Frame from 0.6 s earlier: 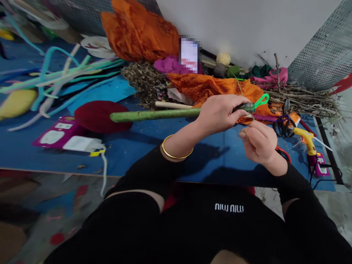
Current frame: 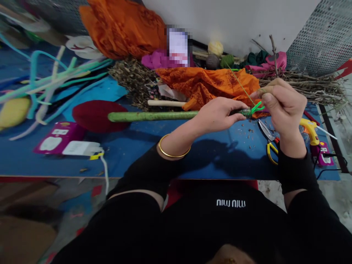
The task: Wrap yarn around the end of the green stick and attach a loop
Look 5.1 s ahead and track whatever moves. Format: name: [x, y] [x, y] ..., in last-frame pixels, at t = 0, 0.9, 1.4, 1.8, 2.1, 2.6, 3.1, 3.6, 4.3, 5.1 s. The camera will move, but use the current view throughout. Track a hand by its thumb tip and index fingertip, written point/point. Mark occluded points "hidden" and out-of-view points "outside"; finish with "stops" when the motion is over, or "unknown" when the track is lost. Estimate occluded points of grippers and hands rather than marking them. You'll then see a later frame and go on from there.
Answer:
green yarn-wrapped stick with loop: [179, 116] [180, 116] [173, 111] [171, 110] [172, 109] [174, 110] [180, 115] [184, 119] [182, 116] [171, 110]
thin olive-green yarn strand: [249, 97] [243, 88] [237, 80] [257, 99] [249, 103] [242, 110] [247, 94] [247, 95] [243, 86] [247, 103]
left hand: [243, 118]/[249, 113] [243, 116]/[247, 106] [237, 103]/[241, 92] [237, 100]/[240, 91] [239, 98]/[239, 91] [236, 101]/[240, 94] [241, 113]/[245, 108] [245, 123]/[249, 116] [244, 112]/[247, 103] [237, 97]/[239, 88]
right hand: [263, 92]/[251, 101] [248, 97]/[252, 105] [237, 107]/[243, 115] [264, 101]/[255, 116] [250, 107]/[246, 122] [239, 120]/[240, 129] [262, 87]/[251, 102] [247, 90]/[244, 101] [245, 96]/[249, 106] [251, 106]/[248, 119]

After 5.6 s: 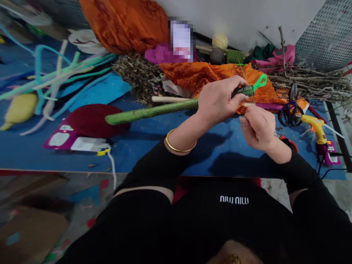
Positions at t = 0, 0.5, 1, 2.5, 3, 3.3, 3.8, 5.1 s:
green yarn-wrapped stick with loop: [179, 106] [180, 108] [184, 114] [188, 116] [188, 117] [184, 113] [176, 108] [185, 113]
thin olive-green yarn strand: [250, 103] [265, 101] [261, 89] [252, 88] [252, 85] [252, 83] [270, 85] [260, 85]
left hand: [244, 95]/[245, 88] [242, 98]/[246, 91] [248, 111]/[249, 107] [250, 120]/[254, 114] [252, 120]/[255, 114] [249, 109]/[252, 99] [242, 96]/[246, 87] [247, 111]/[250, 106]
right hand: [243, 120]/[247, 130] [277, 91]/[267, 113] [267, 92]/[255, 102] [255, 86]/[251, 98] [252, 89]/[254, 101] [243, 98]/[250, 106] [260, 105]/[260, 117] [262, 94]/[254, 100]

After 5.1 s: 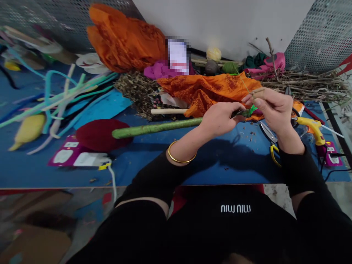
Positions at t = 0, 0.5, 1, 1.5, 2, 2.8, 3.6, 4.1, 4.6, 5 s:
green yarn-wrapped stick with loop: [181, 124] [185, 128] [183, 126] [175, 120] [173, 116] [179, 110] [188, 119] stops
thin olive-green yarn strand: [250, 93] [252, 91] [250, 88] [261, 99] [247, 108] [245, 108] [251, 97] [250, 93] [249, 94] [253, 95]
left hand: [242, 117]/[245, 112] [246, 124]/[248, 116] [245, 118]/[248, 111] [237, 105]/[241, 99] [235, 104]/[239, 93] [238, 101]/[242, 91] [243, 119]/[248, 112] stops
right hand: [251, 101]/[245, 106] [244, 104]/[246, 111] [250, 100]/[249, 107] [257, 115]/[265, 124] [257, 104]/[254, 122] [236, 125]/[239, 133] [251, 96]/[245, 104] [254, 86]/[253, 103] [252, 87]/[252, 100] [269, 83]/[261, 98]

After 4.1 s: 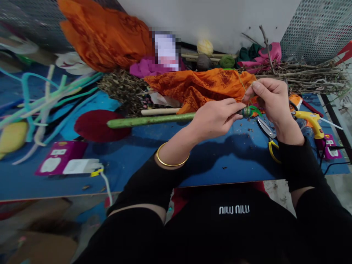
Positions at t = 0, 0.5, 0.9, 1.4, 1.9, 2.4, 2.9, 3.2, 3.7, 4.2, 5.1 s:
green yarn-wrapped stick with loop: [179, 118] [179, 118] [179, 118] [179, 119] [179, 118] [175, 117] [167, 116] [170, 116] [163, 111] [164, 112] [177, 120]
thin olive-green yarn strand: [244, 88] [244, 88] [247, 90] [244, 88] [242, 89] [252, 92] [261, 86] [238, 84] [254, 89] [247, 103] [242, 84]
left hand: [239, 116]/[244, 107] [238, 115]/[244, 104] [240, 115]/[244, 106] [240, 117]/[245, 110] [239, 114]/[244, 105] [233, 108]/[244, 98] [230, 105]/[242, 93] [233, 109]/[243, 97] [228, 96]/[235, 84] [231, 95]/[234, 85] [239, 116]/[245, 109]
right hand: [249, 80]/[248, 98] [247, 81]/[247, 95] [264, 75]/[257, 93] [254, 79]/[247, 95] [248, 80]/[246, 95] [264, 78]/[261, 92] [270, 81]/[267, 93] [239, 93]/[246, 102] [246, 112]/[249, 121] [227, 126]/[235, 135] [248, 96]/[240, 104]

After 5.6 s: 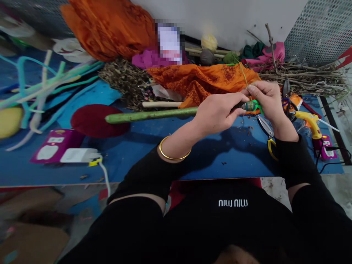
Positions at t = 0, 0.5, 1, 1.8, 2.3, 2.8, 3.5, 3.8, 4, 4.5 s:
green yarn-wrapped stick with loop: [180, 112] [176, 110] [167, 104] [170, 106] [176, 111] [181, 114] [177, 111] [168, 107] [166, 104] [169, 106]
thin olive-green yarn strand: [246, 82] [243, 78] [250, 89] [251, 103] [251, 81] [242, 81] [242, 78] [241, 74] [251, 84] [240, 99]
left hand: [241, 111]/[247, 103] [237, 102]/[243, 93] [231, 90]/[236, 82] [234, 94]/[236, 87] [236, 106]/[240, 101] [242, 112]/[245, 106] [238, 104]/[245, 93] [231, 93]/[238, 83] [230, 90]/[235, 81] [234, 94]/[238, 88]
right hand: [247, 85]/[246, 98] [244, 90]/[246, 100] [244, 105]/[248, 116] [229, 121]/[236, 127] [258, 86]/[250, 95] [247, 86]/[245, 96] [249, 89]/[248, 98] [237, 109]/[241, 115] [241, 105]/[244, 113] [231, 115]/[236, 125]

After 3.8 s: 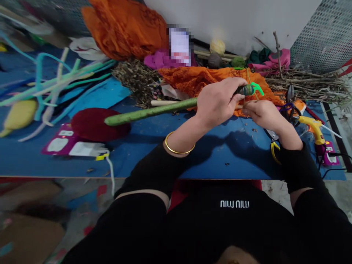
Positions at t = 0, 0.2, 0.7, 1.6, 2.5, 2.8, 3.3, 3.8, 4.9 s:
green yarn-wrapped stick with loop: [178, 106] [175, 104] [178, 105] [181, 98] [189, 110] [190, 112] [190, 114] [187, 118] [174, 108]
thin olive-green yarn strand: [249, 78] [259, 89] [248, 102] [246, 102] [247, 92] [248, 91] [247, 89] [246, 87] [262, 99]
left hand: [238, 96]/[245, 87] [237, 93]/[242, 85] [240, 97]/[245, 91] [235, 96]/[239, 88] [243, 115]/[247, 113] [244, 119]/[248, 116] [250, 118]/[251, 115] [249, 120]/[247, 114] [239, 98]/[244, 91]
right hand: [242, 111]/[246, 117] [248, 108]/[250, 116] [239, 117]/[242, 126] [252, 114]/[240, 125] [251, 104]/[247, 112] [251, 93]/[247, 103] [248, 91]/[249, 104] [255, 91]/[255, 104] [265, 104]/[265, 111]

